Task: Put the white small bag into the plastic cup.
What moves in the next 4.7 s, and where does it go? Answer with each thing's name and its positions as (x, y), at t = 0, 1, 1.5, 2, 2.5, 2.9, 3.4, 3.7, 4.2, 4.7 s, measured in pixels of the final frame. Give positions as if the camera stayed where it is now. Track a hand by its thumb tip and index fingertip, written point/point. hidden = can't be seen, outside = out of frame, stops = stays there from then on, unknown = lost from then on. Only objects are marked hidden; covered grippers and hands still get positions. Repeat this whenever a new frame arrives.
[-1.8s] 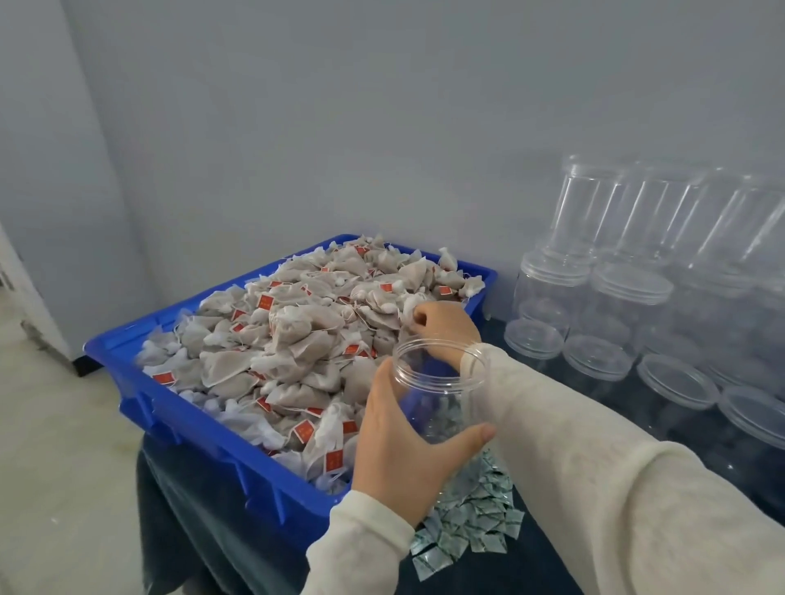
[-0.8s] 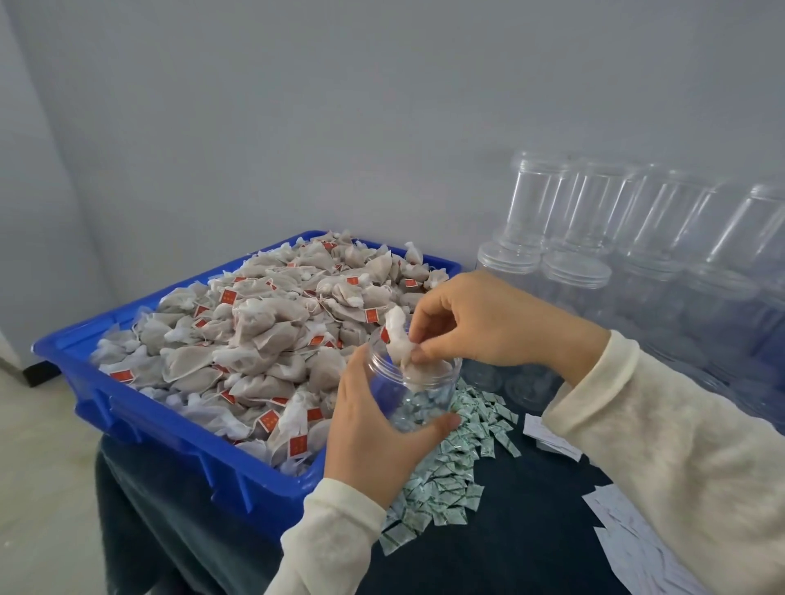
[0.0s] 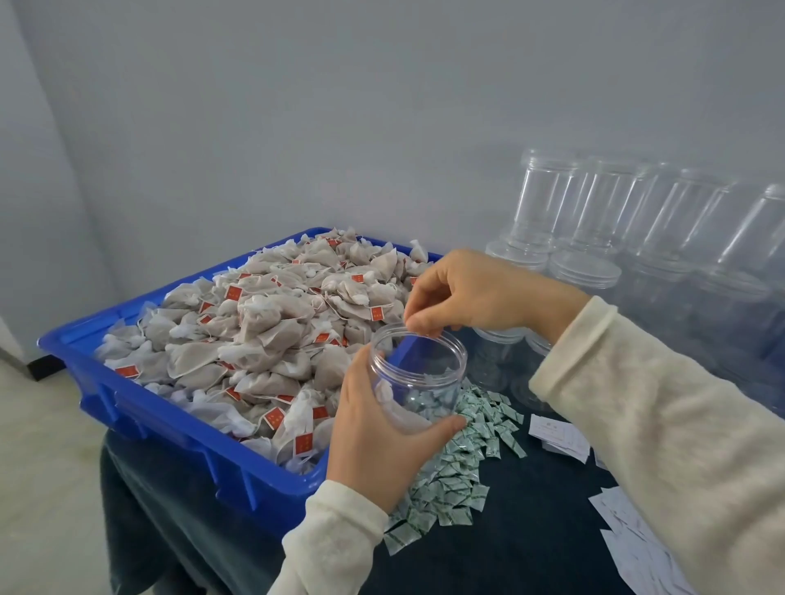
clear plastic cup: (416, 393) (394, 387) (407, 392) (418, 397) (425, 397) (427, 398) (418, 392) (413, 387) stops
white tea bag: (400, 413) (388, 408) (397, 412) (403, 419) (418, 431) hidden hidden hidden hidden hidden
white tea bag: hidden (362, 289) (390, 260) (419, 337) (422, 391) (424, 425) (414, 413) (412, 406) stops
white tea bag: hidden hidden hidden hidden hidden hidden hidden (391, 314) (392, 313) (408, 275)
left hand: (477, 428)/(383, 338) (453, 419)/(376, 335) (466, 423)/(378, 340) (477, 431)/(375, 340) (481, 432)/(385, 341) (485, 437)/(389, 343) (472, 424)/(383, 336) (465, 415)/(377, 331) (465, 411)/(382, 332) (473, 415)/(389, 335)
right hand: (404, 328)/(403, 327) (366, 285)/(369, 297) (393, 244)/(398, 245) (410, 316)/(411, 308) (402, 366)/(419, 363) (411, 324)/(423, 337) (417, 277)/(425, 288) (386, 301)/(392, 302) (388, 305)/(394, 309) (401, 271)/(412, 273)

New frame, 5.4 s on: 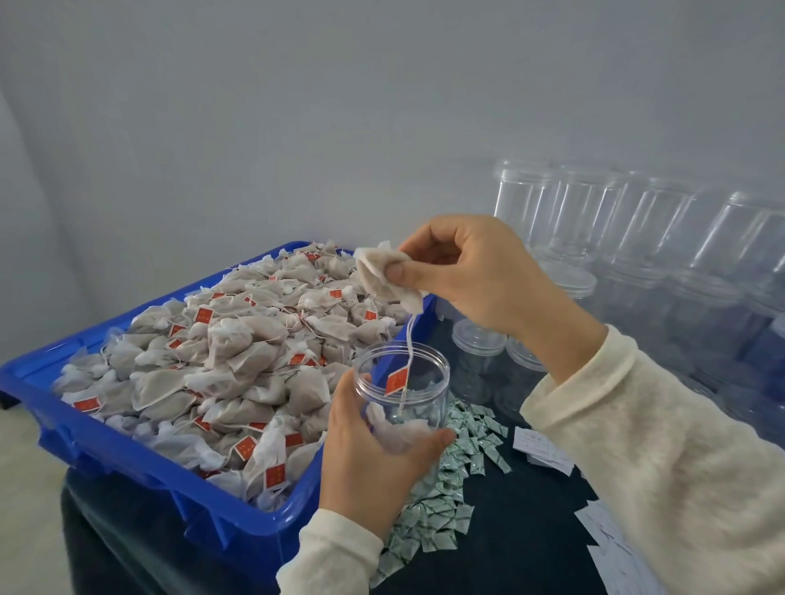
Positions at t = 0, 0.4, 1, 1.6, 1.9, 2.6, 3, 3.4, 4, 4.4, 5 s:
clear plastic cup: (402, 409) (402, 409) (411, 414) (389, 408) (385, 407) (388, 411) (391, 413) (403, 411) (412, 417) (408, 414) (388, 414)
white tea bag: (385, 275) (404, 340) (409, 435) (388, 426) (386, 428) (387, 431) (392, 435) (403, 429) hidden hidden hidden
white tea bag: hidden hidden hidden (373, 329) (371, 329) (377, 297) (392, 276) (400, 322) (413, 437) (411, 436) (392, 433)
left hand: (467, 445)/(393, 364) (467, 443)/(373, 360) (469, 448)/(377, 361) (445, 436)/(352, 350) (442, 436)/(349, 351) (443, 440)/(352, 356) (450, 446)/(356, 360) (463, 442)/(370, 357) (470, 449)/(379, 364) (463, 446)/(375, 363) (440, 446)/(352, 356)
right hand: (379, 270)/(392, 263) (394, 337)/(403, 330) (408, 343)/(411, 346) (375, 308)/(377, 310) (353, 334)/(362, 321) (371, 298)/(372, 291) (389, 279)/(389, 267) (391, 322)/(391, 307) (380, 361)/(395, 371) (381, 341)/(397, 352) (369, 323)/(375, 328)

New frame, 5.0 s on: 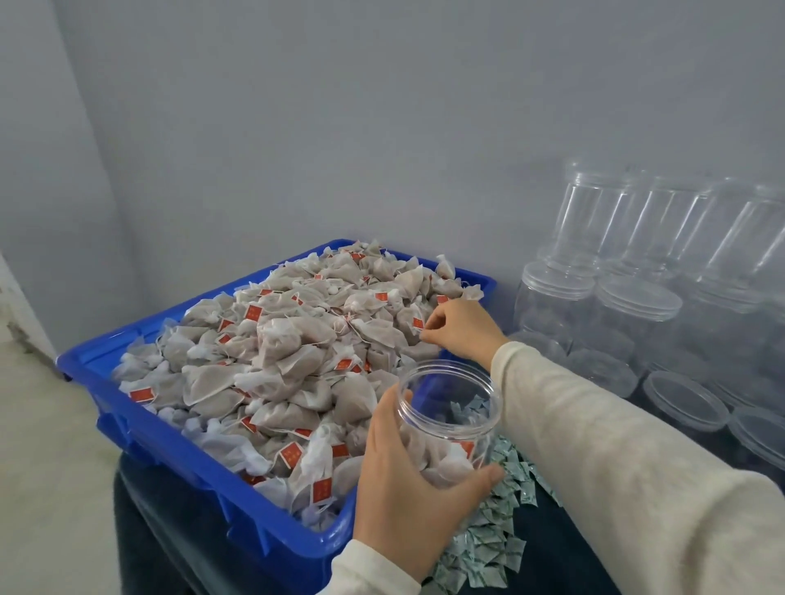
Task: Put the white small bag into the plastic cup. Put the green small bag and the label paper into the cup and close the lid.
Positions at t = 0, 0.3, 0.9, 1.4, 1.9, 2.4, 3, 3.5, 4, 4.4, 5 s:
clear plastic cup: (448, 439) (443, 435) (448, 442) (450, 438) (452, 436) (463, 434) (477, 441) (500, 452) (533, 535) (538, 543) (549, 529)
white tea bag: (421, 351) (418, 350) (421, 326) (433, 290) (448, 246) (478, 333) (469, 426) (492, 436) (527, 509) (531, 515) (540, 505)
left hand: (509, 484)/(409, 370) (505, 480)/(405, 369) (510, 485)/(408, 375) (516, 483)/(410, 375) (521, 482)/(410, 375) (534, 481)/(421, 377) (554, 499)/(438, 376) (565, 506)/(463, 389) outside/(508, 465) outside/(508, 472) outside/(524, 470)
right hand: (418, 331)/(423, 336) (419, 342)/(426, 338) (427, 322)/(427, 322) (436, 283)/(442, 277) (449, 247)/(459, 235) (474, 332)/(483, 320) (468, 376)/(481, 378) (515, 389)/(523, 394) (564, 488)/(561, 484) (562, 480)/(554, 478) (605, 463)/(616, 462)

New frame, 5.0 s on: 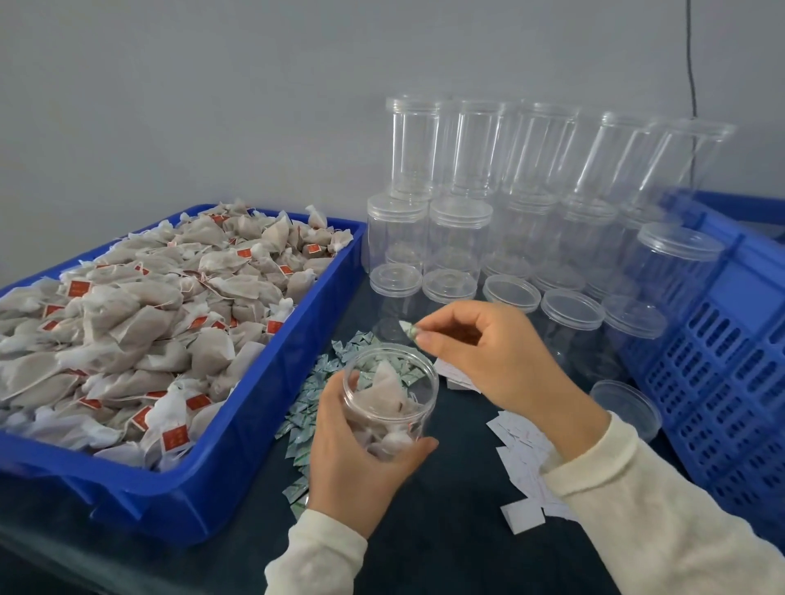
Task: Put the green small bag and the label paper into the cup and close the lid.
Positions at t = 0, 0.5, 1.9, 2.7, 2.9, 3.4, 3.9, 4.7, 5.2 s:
clear plastic cup: (389, 410) (402, 406) (416, 411) (413, 416) (413, 416) (416, 414) (433, 410) (450, 415) (463, 406)
white tea bag: (381, 394) (394, 391) (415, 387) (413, 393) (412, 393) (415, 394) (431, 393) hidden hidden
small green packet: (410, 330) (412, 383) hidden hidden hidden hidden hidden hidden hidden
white label paper: (453, 372) (453, 372) (453, 372) (453, 372) (464, 361) (484, 359) (507, 303) (461, 400) (484, 399)
left hand: (434, 452)/(364, 369) (450, 453)/(382, 367) (477, 453)/(406, 364) (467, 457)/(400, 367) (466, 457)/(402, 369) (471, 454)/(406, 370) (482, 460)/(427, 375) (500, 462)/(436, 368) (519, 461)/(450, 361)
right hand: (409, 340)/(409, 335) (411, 389)/(409, 393) (442, 368)/(444, 350) (467, 362)/(460, 354) (470, 363)/(466, 357) (481, 361)/(479, 341) (503, 296)/(497, 302) (454, 381)/(428, 370) (482, 441)/(412, 329)

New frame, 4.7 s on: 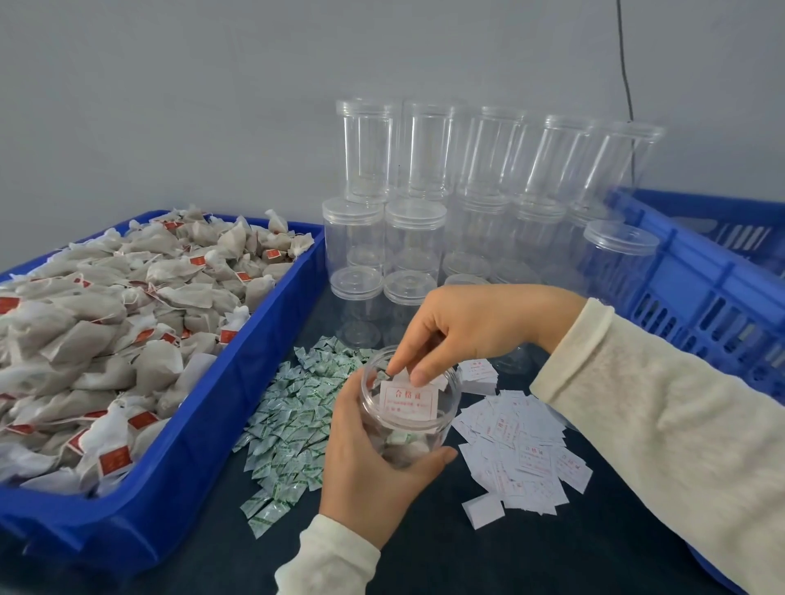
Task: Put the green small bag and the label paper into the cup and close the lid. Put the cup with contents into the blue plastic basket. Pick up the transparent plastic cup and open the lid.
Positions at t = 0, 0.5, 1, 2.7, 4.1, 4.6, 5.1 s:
clear plastic cup: (407, 416) (418, 407) (562, 317) (734, 432) stops
white label paper: (408, 401) (432, 399) (620, 282) hidden hidden hidden hidden
clear plastic cup: (612, 270) (612, 270) (612, 270) (612, 270) (453, 372) (425, 411) (426, 403)
clear plastic lid: (621, 238) (621, 238) (621, 238) (621, 238) (451, 326) (434, 388) (449, 384)
left hand: (455, 459)/(389, 370) (472, 457)/(402, 362) (530, 442)/(457, 338) (520, 400)/(504, 352) (524, 405)/(434, 323) (486, 445)/(419, 353) (470, 423)/(415, 351)
right hand: (406, 382)/(381, 372) (430, 441)/(362, 332) (579, 336)/(529, 240) (782, 297)/(763, 296) (417, 322)/(448, 316) (407, 430)/(402, 340) (421, 449)/(418, 316)

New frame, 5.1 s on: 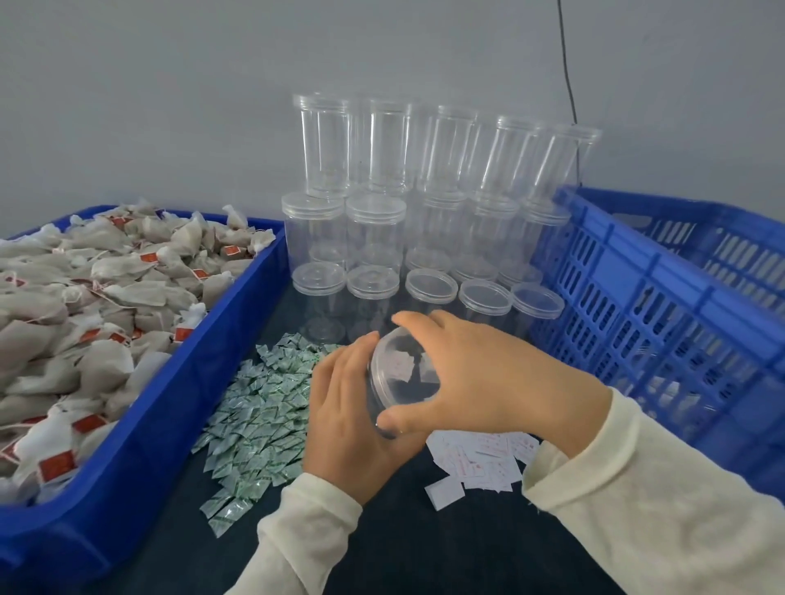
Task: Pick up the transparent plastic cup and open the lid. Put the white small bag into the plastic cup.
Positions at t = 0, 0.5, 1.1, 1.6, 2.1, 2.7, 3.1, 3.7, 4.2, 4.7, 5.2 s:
clear plastic cup: (388, 393) (380, 389) (389, 396) (381, 381) (289, 341) (206, 361) (195, 364) (196, 363) (201, 367) (202, 370) (197, 374)
clear plastic lid: (407, 372) (511, 298) (533, 380) (530, 378) hidden hidden hidden hidden hidden hidden hidden
white tea bag: hidden hidden hidden hidden hidden hidden (191, 298) (141, 215) (160, 327) (171, 392) (140, 398)
left hand: (428, 408)/(375, 342) (408, 429)/(351, 340) (426, 439)/(374, 347) (422, 424)/(359, 333) (328, 372)/(235, 297) (238, 379)/(140, 311) (232, 381)/(126, 309) (235, 384)/(137, 311) (240, 380)/(154, 313) (241, 379)/(155, 317) (225, 378)/(138, 316)
right hand: (380, 434)/(376, 307) (476, 327)/(506, 252) (510, 388)/(552, 373) (511, 362)/(552, 327) (294, 249)/(304, 201) (190, 321)/(199, 317) (184, 297)/(187, 298) (140, 180)/(124, 169) (146, 296)/(123, 298) (131, 333)/(121, 321) (144, 286)/(144, 277)

